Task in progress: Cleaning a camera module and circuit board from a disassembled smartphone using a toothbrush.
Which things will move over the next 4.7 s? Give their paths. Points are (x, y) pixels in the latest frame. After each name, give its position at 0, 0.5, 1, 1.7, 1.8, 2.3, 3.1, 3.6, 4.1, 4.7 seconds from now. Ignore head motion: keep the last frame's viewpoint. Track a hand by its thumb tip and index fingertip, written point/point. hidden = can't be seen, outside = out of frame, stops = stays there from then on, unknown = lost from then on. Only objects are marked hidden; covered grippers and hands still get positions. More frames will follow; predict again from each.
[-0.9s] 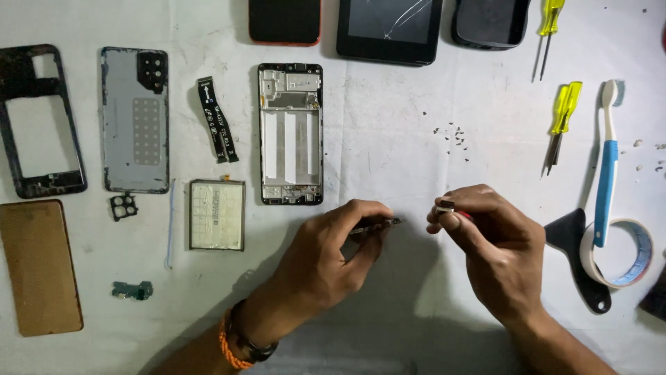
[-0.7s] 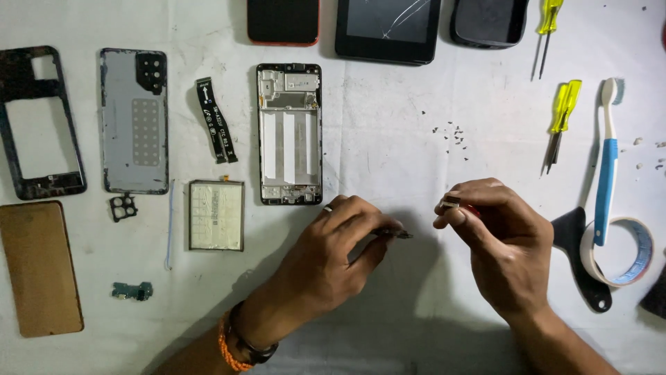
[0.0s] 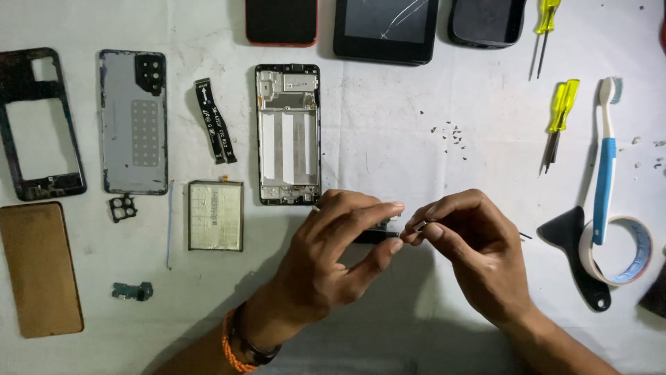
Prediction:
small phone camera module: (419, 226) (402, 241) (403, 248) (408, 257) (409, 259) (407, 262) (407, 270) (406, 259) (393, 245) (387, 229)
blue and white toothbrush: (607, 160) (607, 160) (607, 160) (607, 160) (607, 160) (607, 160) (607, 160) (607, 160) (620, 153) (559, 170)
left hand: (399, 245)/(397, 209) (398, 248)/(400, 234) (400, 256)/(401, 238) (401, 268)/(401, 247) (401, 268)/(403, 247) (406, 272)/(406, 252) (404, 266)/(410, 256) (404, 271)/(403, 244) (394, 255)/(388, 240) (382, 234)/(380, 220)
right hand: (429, 231)/(431, 221) (414, 243)/(414, 238) (420, 249)/(415, 245) (409, 260)/(417, 261) (411, 269)/(419, 262) (411, 267)/(420, 250) (408, 266)/(413, 260) (410, 256)/(412, 248) (593, 147)/(614, 134) (554, 177)/(554, 166)

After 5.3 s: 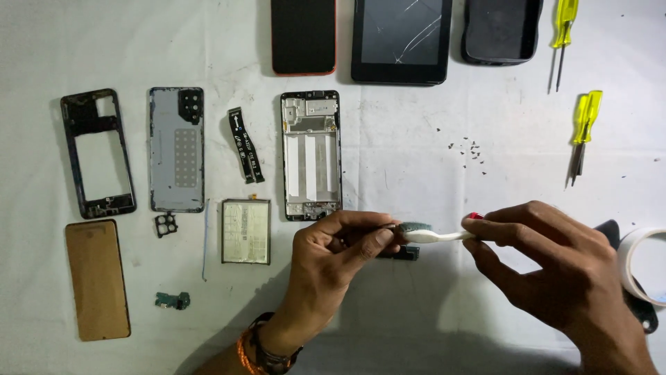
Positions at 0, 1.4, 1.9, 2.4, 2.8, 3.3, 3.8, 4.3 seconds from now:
small phone camera module: (395, 230) (400, 240) (405, 243) (401, 242) (405, 242) (408, 249) (412, 256) (415, 257)
blue and white toothbrush: (473, 234) outside (642, 134) stops
yellow-handled screwdriver: (584, 129) (584, 129) (584, 129) (606, 124) (595, 134) (580, 131) stops
thin dark metal pry tool: (580, 162) (580, 162) (591, 158) (601, 154) (608, 160) (624, 155) (427, 255) (426, 249)
left hand: (388, 237)/(391, 220) (395, 248)/(400, 233) (400, 249)/(404, 239) (397, 251)/(402, 234) (405, 253)/(407, 235) (405, 258)/(410, 243) (409, 267)/(416, 241) (414, 274)/(408, 244)
right hand: (465, 237)/(464, 229) outside (569, 164)/(586, 152) (600, 155)/(606, 146) (602, 162)/(606, 155) (647, 146)/(633, 149) (434, 262)/(430, 253) (430, 270)/(430, 242)

